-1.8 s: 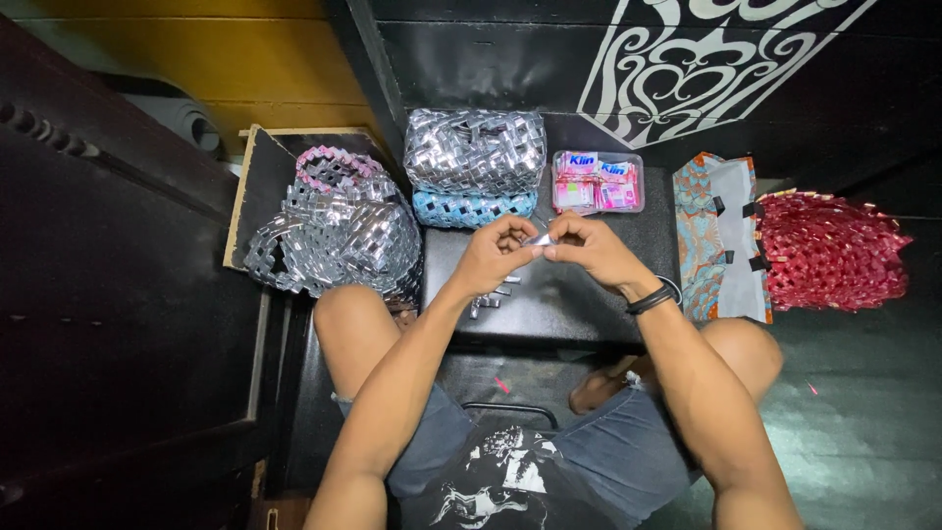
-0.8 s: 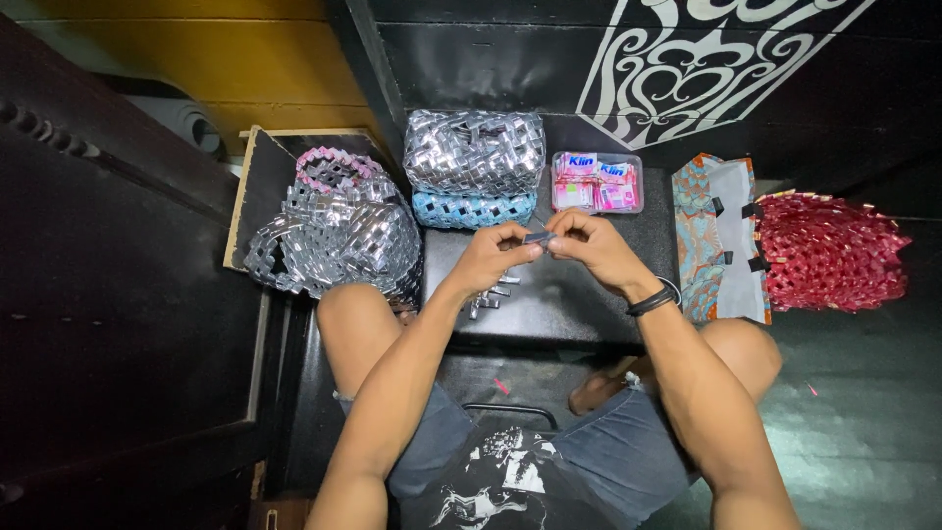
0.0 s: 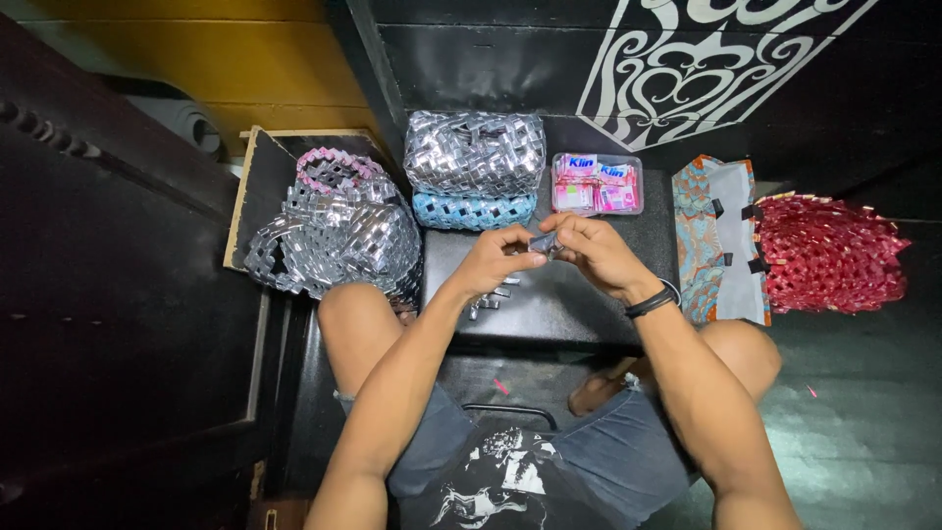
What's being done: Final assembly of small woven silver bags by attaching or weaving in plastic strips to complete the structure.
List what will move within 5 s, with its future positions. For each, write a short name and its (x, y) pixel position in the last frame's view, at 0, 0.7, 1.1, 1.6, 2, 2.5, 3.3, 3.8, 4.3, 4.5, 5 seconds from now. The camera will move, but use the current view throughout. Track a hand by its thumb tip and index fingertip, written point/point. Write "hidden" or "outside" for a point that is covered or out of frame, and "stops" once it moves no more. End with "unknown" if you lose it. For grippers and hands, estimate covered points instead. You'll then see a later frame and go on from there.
folded silver wrapper strip: (542, 243) (544, 244) (542, 251) (544, 243) (544, 252) (544, 219) (546, 221) (545, 225) (546, 223) (547, 224) (541, 247)
left hand: (542, 262)/(539, 252) (538, 255)/(534, 257) (530, 238)/(532, 254) (532, 233)/(534, 245) (528, 230)/(534, 247) (532, 235)/(525, 206) (535, 236)/(531, 227) (540, 243)/(534, 234) (541, 245)/(536, 232) (548, 250)/(537, 235) (545, 241)/(539, 235)
right hand: (559, 231)/(564, 248) (555, 246)/(560, 246) (555, 250)/(559, 253) (559, 234)/(559, 239) (564, 240)/(564, 255) (556, 230)/(559, 203) (561, 216)/(557, 218) (561, 221)/(560, 225) (558, 216)/(556, 218) (560, 219)/(559, 219) (547, 231)/(548, 231)

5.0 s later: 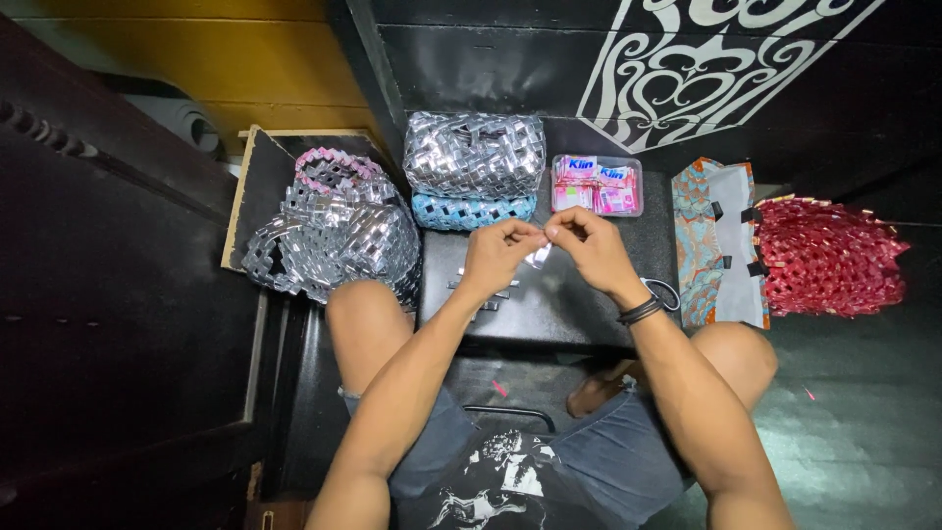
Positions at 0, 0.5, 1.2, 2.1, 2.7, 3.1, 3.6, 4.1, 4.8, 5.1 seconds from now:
folded silver wrapper strip: (542, 247) (550, 235) (544, 223) (545, 219) (542, 228) stops
left hand: (545, 242)/(540, 235) (544, 258)/(542, 244) (550, 245)/(534, 212) (544, 239)/(538, 221) (538, 234)/(538, 229) stops
right hand: (548, 232)/(549, 232) (560, 222)/(561, 224) (560, 220)/(561, 213) (557, 221)/(555, 219) (549, 232)/(551, 229) stops

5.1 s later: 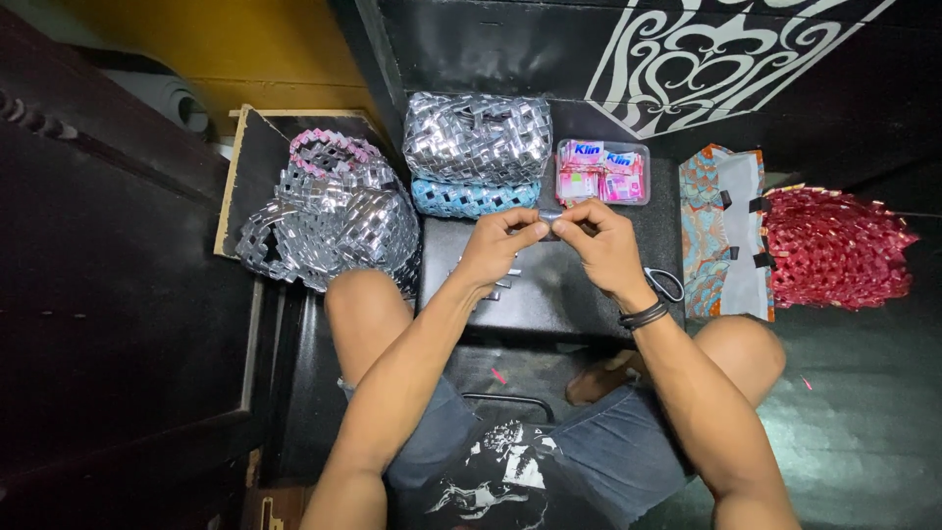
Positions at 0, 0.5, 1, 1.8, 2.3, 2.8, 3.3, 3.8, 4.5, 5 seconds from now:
folded silver wrapper strip: (549, 216) (550, 219) (553, 219) (555, 228) (553, 214) (554, 209) (560, 217) (560, 228) (558, 233) (556, 249)
left hand: (548, 229)/(548, 224) (549, 230)/(551, 231) (549, 234)/(547, 233) (553, 244)/(549, 236) (548, 227)/(545, 222) (553, 229)/(547, 221) (545, 226)/(529, 202) (550, 236)/(541, 204) (547, 229)/(541, 203) (552, 235)/(530, 219)
right hand: (554, 226)/(558, 222) (558, 230)/(560, 228) (555, 231)/(559, 228) (554, 241)/(563, 234) (556, 229)/(559, 222) (564, 220)/(563, 222) (570, 222)/(572, 227) (567, 226)/(569, 233) (568, 234)/(568, 237) (567, 255)/(573, 258)

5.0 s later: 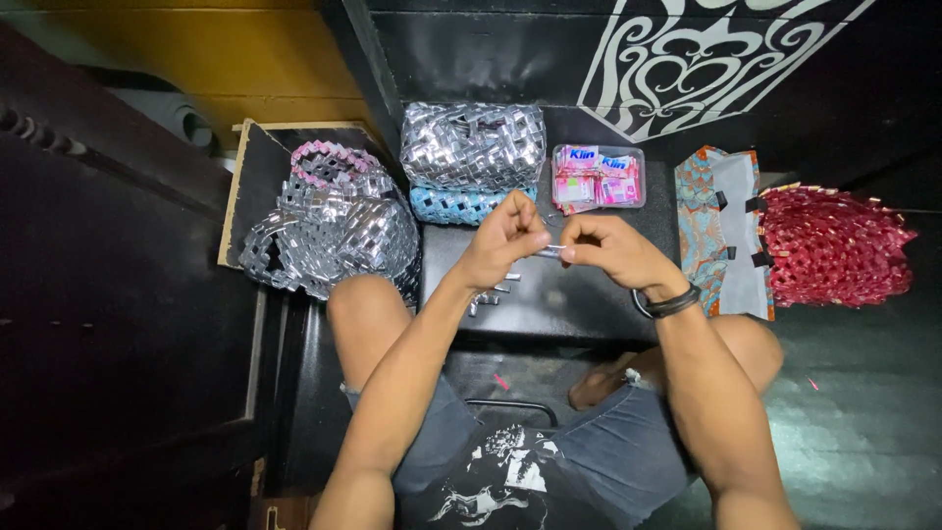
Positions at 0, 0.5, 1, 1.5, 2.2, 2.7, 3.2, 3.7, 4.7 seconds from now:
folded silver wrapper strip: (552, 250) (560, 226) (556, 219) (553, 216) (553, 217) (557, 220) (555, 222) (557, 218) (548, 219)
left hand: (548, 237)/(525, 222) (550, 234)/(552, 222) (545, 228)/(544, 215) stops
right hand: (563, 256)/(569, 259) (569, 238)/(571, 227) (561, 227)/(568, 217) (560, 224)/(566, 209) (560, 222)/(573, 212) (559, 225)/(565, 206) (560, 227)/(559, 220) (558, 222)/(558, 208) (560, 220)/(551, 216)

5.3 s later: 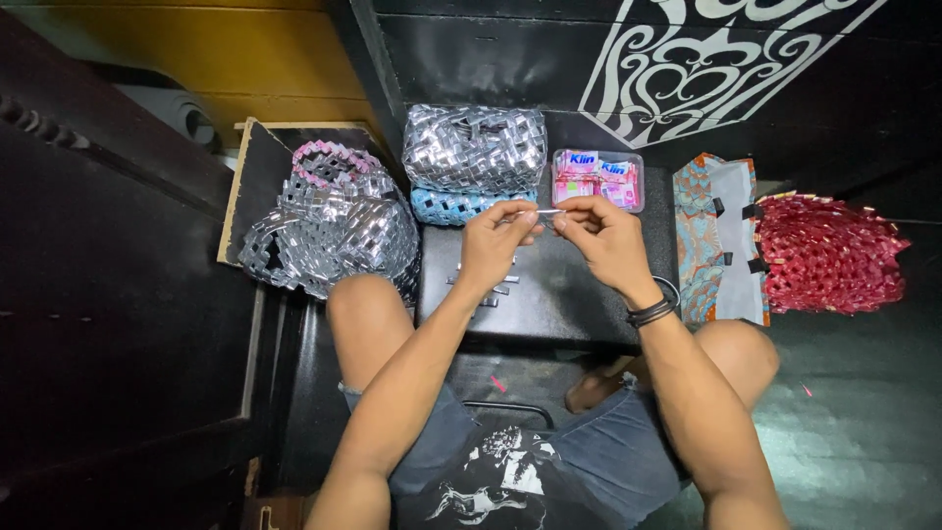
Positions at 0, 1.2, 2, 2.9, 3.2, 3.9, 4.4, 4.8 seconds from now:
left hand: (533, 218)/(534, 207) (543, 229)/(546, 216) (544, 226)/(546, 218) (528, 214)/(529, 213) (537, 218)/(539, 222) (522, 210)/(524, 210) (490, 277)/(472, 255) (493, 283)/(477, 248)
right hand: (559, 223)/(561, 205) (555, 225)/(553, 218) (555, 226)/(556, 222) (581, 204)/(579, 199) (558, 222)/(556, 222) (566, 212)/(569, 208) (575, 213)/(583, 203) (565, 223)/(567, 217)

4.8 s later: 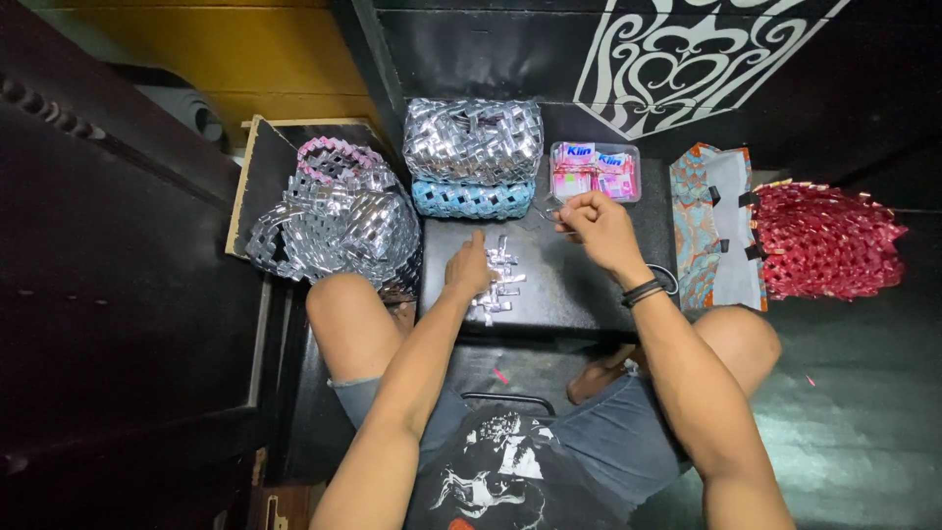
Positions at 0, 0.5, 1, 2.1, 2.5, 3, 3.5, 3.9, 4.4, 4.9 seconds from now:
small unfinished silver woven piece: (496, 278) (500, 275) (532, 248) stops
left hand: (494, 275)/(479, 241) (495, 258)/(490, 248) (530, 234)/(530, 216) (537, 230)/(528, 220) (537, 229)/(526, 221) (538, 232)/(526, 224) stops

